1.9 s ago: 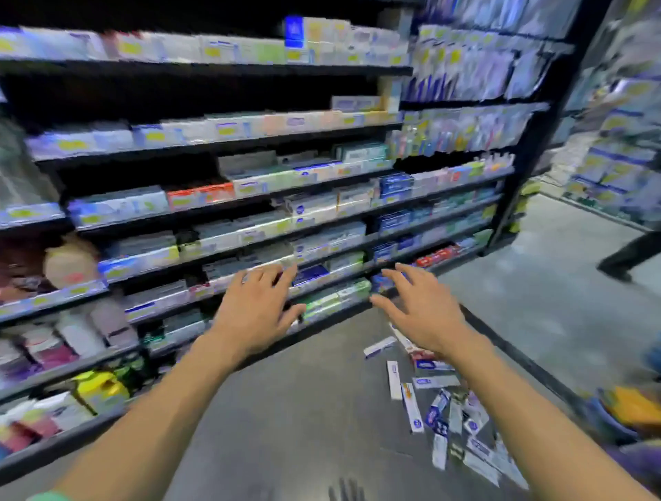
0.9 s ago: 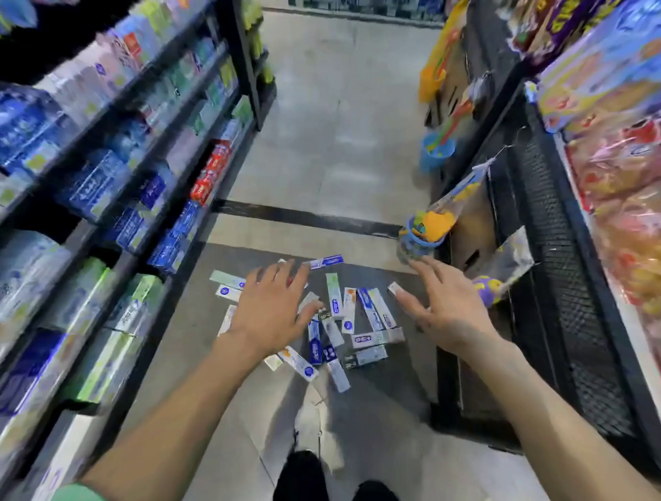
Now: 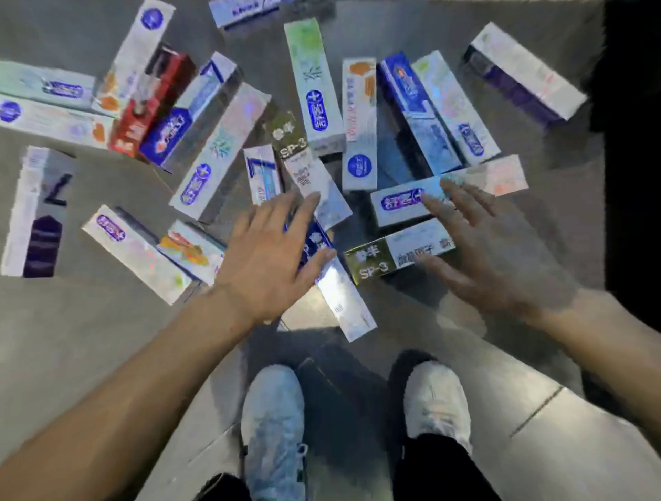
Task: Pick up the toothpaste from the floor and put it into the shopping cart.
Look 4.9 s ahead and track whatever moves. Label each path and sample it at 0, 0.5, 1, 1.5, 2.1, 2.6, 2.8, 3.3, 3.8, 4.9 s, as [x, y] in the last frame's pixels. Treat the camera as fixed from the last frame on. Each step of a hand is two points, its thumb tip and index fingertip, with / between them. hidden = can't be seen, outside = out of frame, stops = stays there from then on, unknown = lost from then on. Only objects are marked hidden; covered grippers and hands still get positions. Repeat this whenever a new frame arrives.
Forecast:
blue and white SP-4 toothpaste box: [336, 284] [336, 284] [336, 284] [337, 278] [321, 243] hidden hidden hidden hidden hidden
gold and white SP-3 toothpaste box: [401, 250] [401, 250] [409, 256] [415, 262] [387, 243] hidden hidden hidden hidden hidden
left hand: [329, 247]/[308, 198] [315, 247]/[299, 208] [332, 282]/[313, 282] [347, 259]/[304, 254] [340, 218]/[299, 183] unknown
right hand: [416, 253]/[428, 200] [400, 274]/[399, 237] [378, 261]/[414, 236] [397, 247]/[407, 236] [369, 222]/[381, 204] unknown

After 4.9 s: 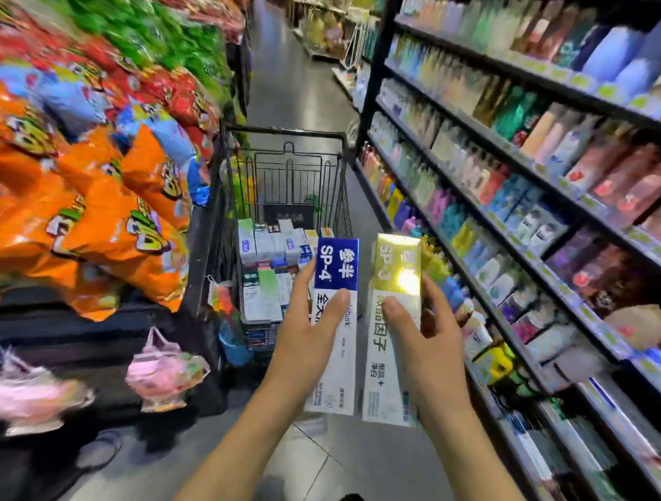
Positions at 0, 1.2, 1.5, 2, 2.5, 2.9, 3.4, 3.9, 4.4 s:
blue and white SP-4 toothpaste box: [336, 325] [304, 234] [301, 245] [303, 252] stops
gold and white SP-3 toothpaste box: [393, 329] [326, 242] [322, 250] stops
black wire shopping cart: [289, 243] [289, 243] [289, 243] [289, 243] [289, 243] [289, 243] [292, 250] [299, 269] [314, 304]
left hand: [345, 290]/[324, 254] [311, 211]/[297, 216] [308, 222]/[295, 229] [300, 230]/[294, 230] [290, 254]/[284, 254] [289, 309]/[275, 310] [281, 328]/[269, 331] [280, 362]/[266, 371] [283, 426]/[266, 433]
right hand: [387, 303]/[411, 269] [324, 218]/[330, 217] [319, 228]/[324, 229] [318, 232]/[318, 235] [318, 255]/[320, 256] [325, 302]/[329, 306] [327, 324]/[335, 333] [333, 357]/[344, 364] [345, 425]/[361, 431]

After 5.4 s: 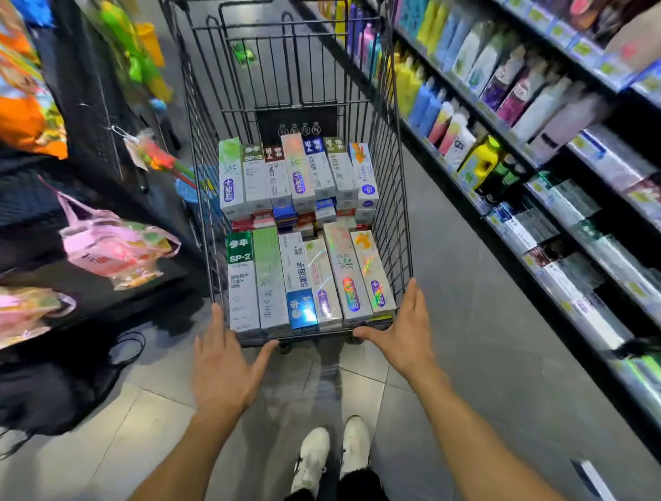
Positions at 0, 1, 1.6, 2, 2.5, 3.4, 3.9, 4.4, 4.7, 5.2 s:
black wire shopping cart: [299, 181] [308, 238] stops
left hand: [272, 337]/[230, 319] [495, 481]/[469, 419] outside outside outside outside outside outside unknown
right hand: [354, 329]/[414, 278] outside outside outside outside outside outside outside unknown

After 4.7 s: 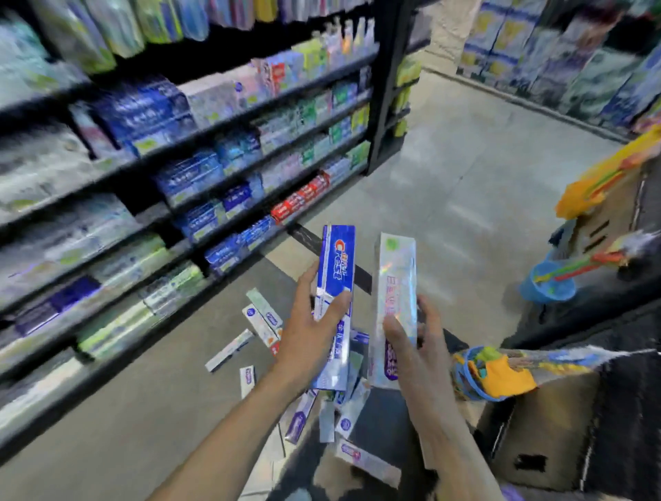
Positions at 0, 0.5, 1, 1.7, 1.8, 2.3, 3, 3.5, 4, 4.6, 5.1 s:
blue Crest toothpaste box: [334, 307] outside hidden hidden hidden hidden hidden hidden hidden hidden hidden
white toothpaste box with green leaf: [393, 310] [17, 335] hidden hidden hidden hidden hidden hidden hidden hidden hidden
left hand: [343, 293]/[325, 261] outside unknown
right hand: [385, 316]/[402, 289] outside unknown

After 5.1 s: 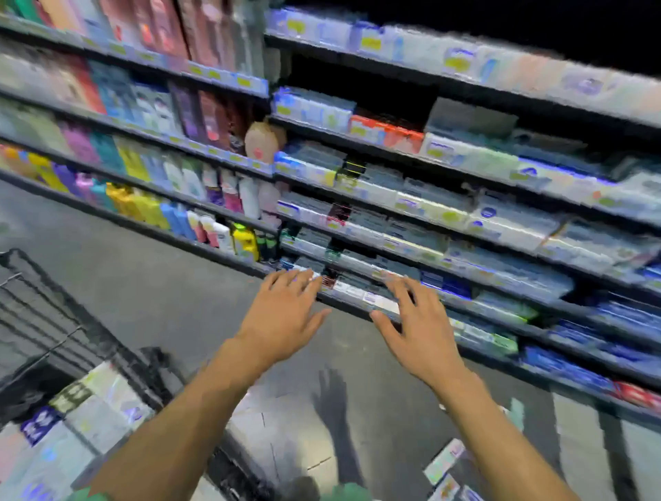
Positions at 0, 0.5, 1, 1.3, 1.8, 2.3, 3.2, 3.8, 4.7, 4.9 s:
white toothpaste box with green leaf: [444, 461] [444, 461] [444, 461] [444, 461] [444, 461] [442, 464] outside outside outside outside
white and blue toothpaste box with orange picture: [444, 491] [444, 491] [444, 491] [444, 491] [444, 491] [445, 499] outside outside outside outside
left hand: [323, 312]/[311, 289] outside/[637, 427] [638, 478]/[632, 468] [555, 485]/[562, 488] [452, 468]/[463, 472] [437, 458]/[447, 458] outside outside outside outside
right hand: [373, 308]/[387, 286] outside outside outside outside [435, 493]/outside outside outside outside outside

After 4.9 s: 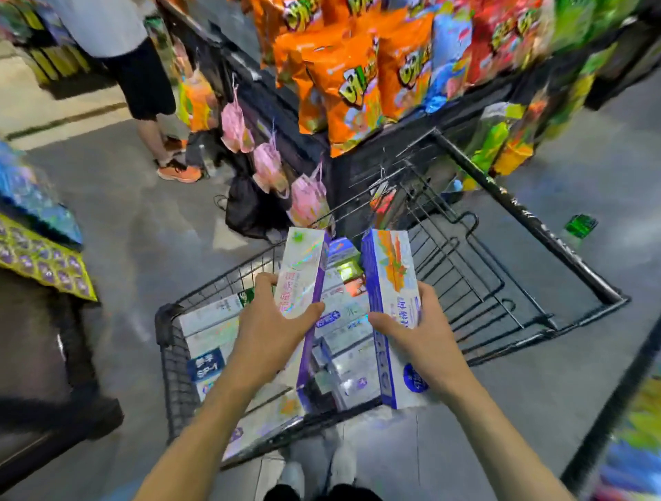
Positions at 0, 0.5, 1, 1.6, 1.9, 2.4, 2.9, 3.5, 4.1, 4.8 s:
white toothpaste box with green leaf: [299, 300] [331, 254] [331, 263] [322, 272] [322, 272] [322, 272] hidden hidden hidden hidden
white and blue toothpaste box with orange picture: [397, 317] [379, 276] [375, 292] [331, 294] [332, 289] [323, 291] hidden hidden hidden hidden
left hand: [321, 305]/[290, 287] [337, 277]/[323, 253] [331, 284]/[327, 261] [285, 284]/[280, 272] [288, 296]/[282, 283] [200, 353]/[185, 343] outside outside outside outside
right hand: [369, 315]/[396, 283] [367, 285]/[385, 270] [364, 301]/[381, 287] [346, 312]/[332, 288] [348, 308]/[337, 290] [243, 325]/[246, 307] outside outside outside outside

